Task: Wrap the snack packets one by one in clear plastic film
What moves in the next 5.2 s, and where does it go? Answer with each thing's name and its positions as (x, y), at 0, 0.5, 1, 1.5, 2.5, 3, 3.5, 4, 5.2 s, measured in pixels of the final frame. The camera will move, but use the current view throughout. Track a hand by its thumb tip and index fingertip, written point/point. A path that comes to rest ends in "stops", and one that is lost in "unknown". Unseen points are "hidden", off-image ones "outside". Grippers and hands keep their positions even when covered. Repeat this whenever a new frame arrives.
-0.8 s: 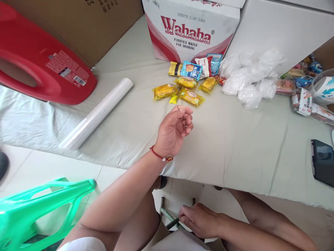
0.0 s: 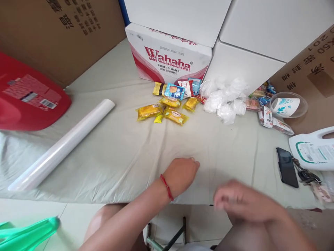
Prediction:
clear plastic film sheet: (229, 119) (231, 121) (205, 145) (194, 139) (200, 132) (199, 137) (200, 136) (202, 134) (202, 134)
left hand: (185, 171)/(193, 175) (188, 165)/(193, 170) (197, 141)/(195, 150) (196, 146)/(193, 150) (187, 129)/(182, 130) (187, 130)/(180, 132) (201, 139)/(193, 139) (192, 135)/(188, 133) (204, 144)/(197, 132)
right hand: (216, 199)/(214, 206) (234, 119)/(234, 118) (208, 143)/(206, 143) (204, 144)/(202, 139) (209, 141)/(207, 138) (208, 143)/(205, 140) (201, 143)/(202, 145) (213, 135)/(212, 136) (198, 144)/(199, 141)

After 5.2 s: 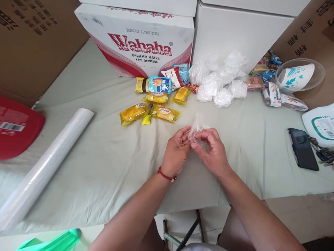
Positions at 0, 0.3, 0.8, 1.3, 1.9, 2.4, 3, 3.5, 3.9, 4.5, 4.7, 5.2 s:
clear plastic film sheet: (198, 130) (200, 129) (200, 131) (199, 135) (188, 145) (202, 175) (201, 175) (204, 177) (203, 176) (198, 161) (196, 157) (194, 155)
left hand: (201, 142)/(192, 128) (196, 140)/(190, 136) (198, 139)/(196, 143) (191, 135)/(186, 138) (151, 127)/(147, 125) (181, 129)/(173, 133) (177, 132)/(169, 130) (196, 142)/(198, 147) (198, 139)/(194, 143) (191, 138)/(185, 139) (179, 133)/(173, 132) (163, 128)/(155, 129)
right hand: (193, 143)/(195, 139) (198, 140)/(196, 140) (199, 138)/(198, 140) (205, 133)/(205, 136) (223, 175)/(219, 175) (221, 131)/(208, 140) (210, 134)/(209, 137) (210, 136)/(210, 141) (198, 149)/(192, 149) (214, 132)/(214, 135) (216, 130)/(217, 134) (225, 128)/(228, 130)

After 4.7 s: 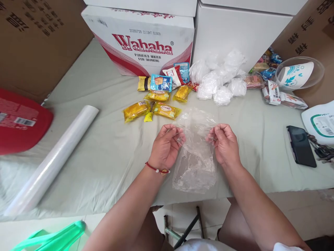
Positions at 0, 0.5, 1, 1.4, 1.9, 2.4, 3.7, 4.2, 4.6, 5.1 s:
clear plastic film sheet: (196, 152) (193, 150) (197, 148) (195, 148) (200, 141) (204, 150) (202, 158) (201, 165) (199, 166) (191, 163)
left hand: (179, 128)/(173, 128) (164, 124)/(156, 125) (172, 149)/(186, 123) (180, 147)/(189, 148) (176, 146)/(181, 154) (171, 159)/(168, 169) (183, 143)/(181, 150) (182, 147)/(179, 133) (174, 145)/(173, 142) (177, 139)/(176, 129)
right hand: (215, 126)/(216, 130) (224, 124)/(227, 127) (223, 123)/(225, 125) (203, 151)/(209, 120) (219, 145)/(219, 150) (233, 153)/(236, 161) (191, 223)/(186, 210) (219, 141)/(220, 128) (190, 165)/(185, 150) (179, 169)/(171, 158)

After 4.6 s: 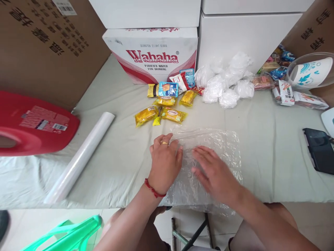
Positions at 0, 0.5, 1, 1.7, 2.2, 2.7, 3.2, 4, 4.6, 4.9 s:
clear plastic film sheet: (204, 169) (196, 166) (197, 165) (192, 165) (194, 165) (193, 165) (194, 171) (187, 170) (195, 165) (193, 168)
blue snack packet: (168, 89) (168, 89) (165, 90) (183, 141) (166, 151) (166, 151) (166, 151) (166, 151) hidden hidden
red and white snack packet: (180, 82) (180, 82) (180, 82) (180, 82) (180, 82) (183, 77) (194, 146) (183, 152) (187, 152) (189, 152)
left hand: (180, 148)/(179, 144) (183, 142)/(182, 132) (182, 143)/(180, 131) (176, 142)/(179, 130) (174, 143)/(179, 130) (175, 142)/(180, 130) (174, 138)/(178, 129) (170, 136)/(172, 128) (181, 161)/(188, 156) (180, 164)/(189, 155)
right hand: (194, 168)/(190, 153) (184, 171)/(176, 161) (173, 92)/(170, 84) (199, 149)/(195, 150) (189, 101)/(191, 100) (183, 89)/(187, 70) (203, 153)/(188, 136) (182, 164)/(178, 143) (189, 128)/(189, 121) (186, 129)/(187, 130)

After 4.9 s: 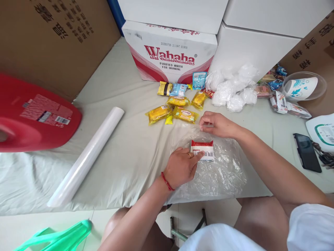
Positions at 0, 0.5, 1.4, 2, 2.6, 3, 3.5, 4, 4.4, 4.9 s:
clear plastic film sheet: (209, 165) (206, 168) (204, 162) (205, 162) (204, 166) (202, 169) (212, 163) (208, 159) (215, 161) (217, 160)
red and white snack packet: (203, 151) (200, 153) (196, 156) (199, 157) (200, 157) (199, 157) (206, 161) (203, 155) (210, 163) (220, 156)
left hand: (195, 161)/(203, 153) (187, 156)/(195, 151) (182, 151)/(180, 127) (161, 149)/(167, 151) (176, 174)/(184, 181) (172, 185)/(169, 193) (204, 153)/(210, 141) (170, 153)/(172, 153) (194, 153)/(213, 150) (204, 156)/(209, 157)
right hand: (201, 129)/(202, 129) (207, 160)/(199, 159) (208, 160)/(198, 161) (215, 161)/(197, 163) (210, 159)/(199, 164) (212, 162)/(204, 168) (211, 162)/(204, 168) (213, 162)/(205, 169) (209, 163)/(206, 170) (222, 168)/(214, 174)

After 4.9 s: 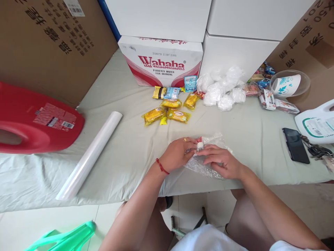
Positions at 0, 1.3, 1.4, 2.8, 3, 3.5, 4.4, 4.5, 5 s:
clear plastic film sheet: (207, 155) (203, 150) (197, 149) (191, 148) (192, 149) (196, 148) (197, 149) (197, 149) (192, 146)
red and white snack packet: (198, 146) (195, 147) (194, 149) (187, 149) (187, 150) (195, 147) (194, 147) (193, 147) (188, 144)
left hand: (195, 151)/(200, 153) (195, 146)/(202, 155) (195, 147)/(201, 156) (174, 148)/(172, 150) (184, 142)/(182, 148) (195, 146)/(186, 134) (198, 149)/(190, 142) (196, 148)/(188, 142) (191, 145)/(185, 139)
right hand: (211, 162)/(204, 167) (213, 165)/(207, 165) (209, 154)/(202, 154) (190, 151)/(184, 148) (189, 151)/(184, 149) (202, 154)/(197, 135) (203, 158)/(206, 133) (210, 152)/(207, 137) (201, 157)/(199, 142)

